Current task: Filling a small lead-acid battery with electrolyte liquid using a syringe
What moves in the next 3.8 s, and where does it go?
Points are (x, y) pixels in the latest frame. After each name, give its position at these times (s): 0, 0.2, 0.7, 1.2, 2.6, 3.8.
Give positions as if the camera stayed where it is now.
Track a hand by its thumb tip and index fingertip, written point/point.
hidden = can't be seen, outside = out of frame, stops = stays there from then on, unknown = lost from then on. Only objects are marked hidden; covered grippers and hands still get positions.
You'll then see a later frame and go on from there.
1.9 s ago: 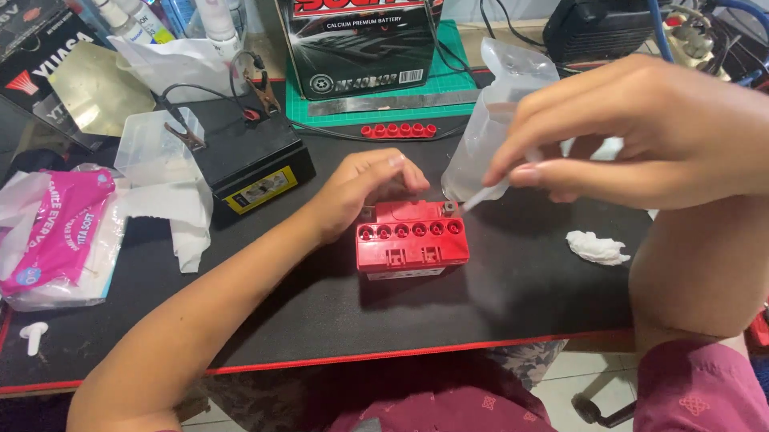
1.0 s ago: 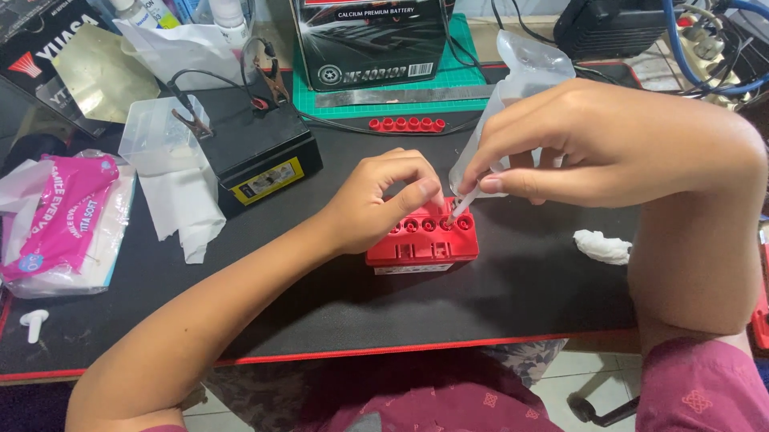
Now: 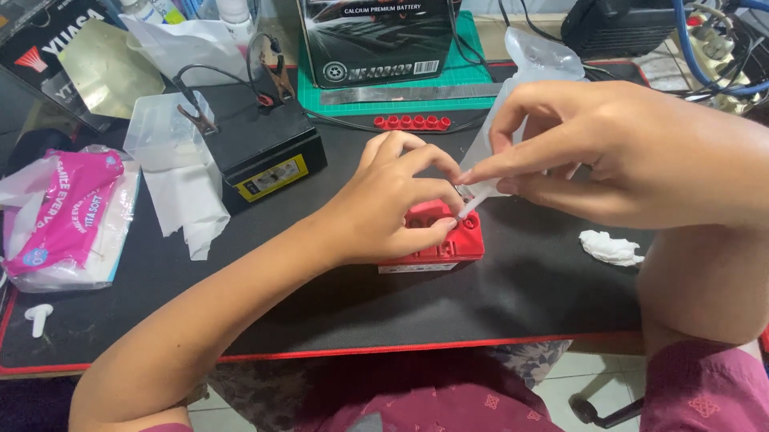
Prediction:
thin clear plastic syringe: (483, 193) (483, 193) (480, 186) (483, 180) stops
right hand: (517, 185)/(464, 186) (509, 181)/(473, 183) (508, 165)/(491, 164) (524, 124)/(503, 114) (529, 107)/(538, 91) (529, 104)/(531, 80)

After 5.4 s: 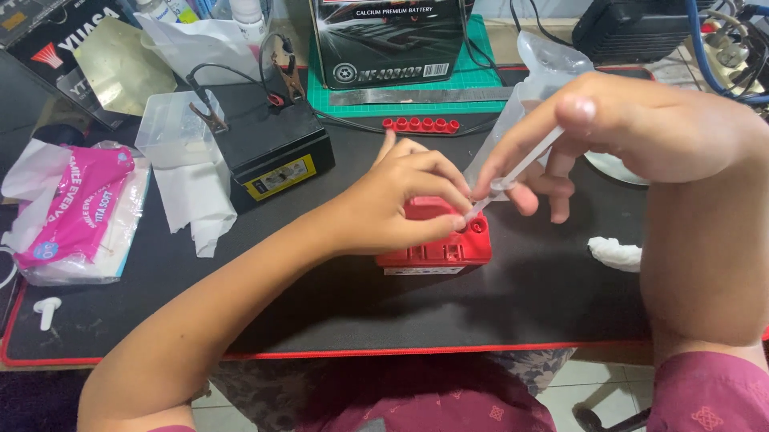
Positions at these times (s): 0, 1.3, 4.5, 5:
thin clear plastic syringe: (499, 187) (675, 50) hidden (686, 60)
left hand: (460, 223)/(470, 219) (409, 150)/(465, 186) (408, 160)/(463, 192) (417, 162)/(464, 194)
right hand: (561, 104)/(487, 196) outside/(713, 31) unknown

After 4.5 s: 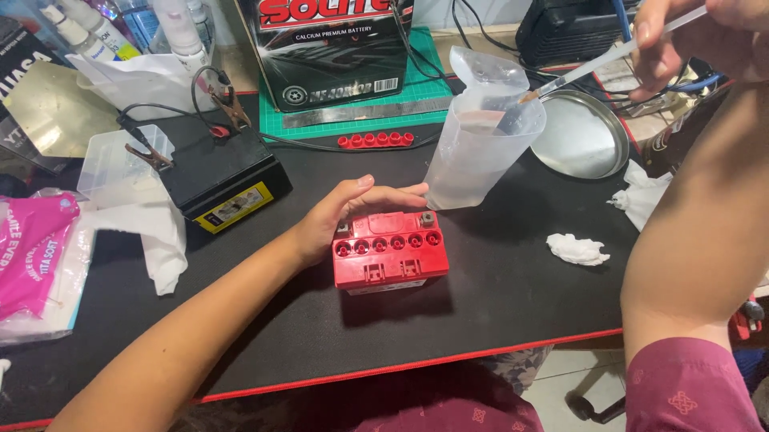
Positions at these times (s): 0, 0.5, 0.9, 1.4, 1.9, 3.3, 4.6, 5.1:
thin clear plastic syringe: hidden (613, 59) (606, 74) (590, 84) (598, 30) (460, 212) (468, 197) (467, 197)
left hand: (360, 178)/(422, 202) (369, 179)/(421, 205) (370, 180)/(421, 206) (372, 182)/(424, 206) (368, 179)/(426, 202) (421, 226)/(434, 221) (433, 236)/(437, 230) (434, 236)/(436, 231)

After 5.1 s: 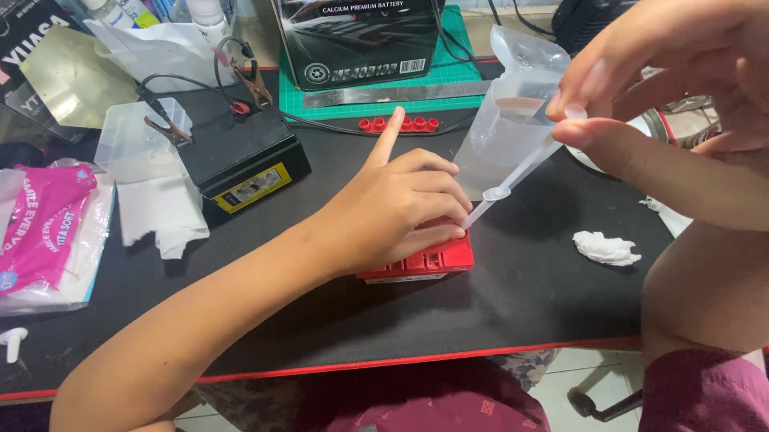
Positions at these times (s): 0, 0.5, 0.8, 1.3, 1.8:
thin clear plastic syringe: (497, 193) (487, 193) (486, 205) (485, 197) (482, 209)

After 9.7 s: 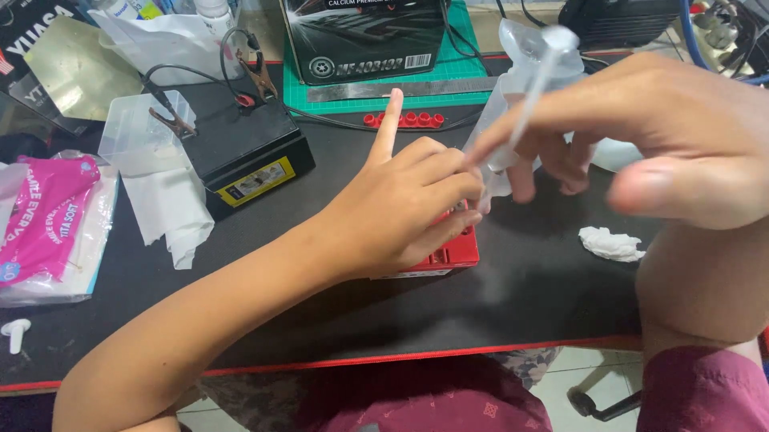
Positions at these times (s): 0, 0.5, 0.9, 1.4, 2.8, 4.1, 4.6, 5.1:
thin clear plastic syringe: (502, 156) (576, 216) (683, 78) (700, 73) (688, 74) (671, 91) (660, 90) (628, 119)
left hand: (474, 212)/(474, 205) (485, 232)/(485, 213) (414, 135)/(448, 160) (392, 124)/(448, 155) (404, 135)/(451, 160) (411, 149)/(450, 163) stops
right hand: (609, 178)/(480, 172) (651, 195)/(554, 241) outside/(756, 75) outside/(728, 69) outside/(710, 73) (727, 97)/(715, 88) (712, 96)/(693, 90) (692, 87)/(658, 94)

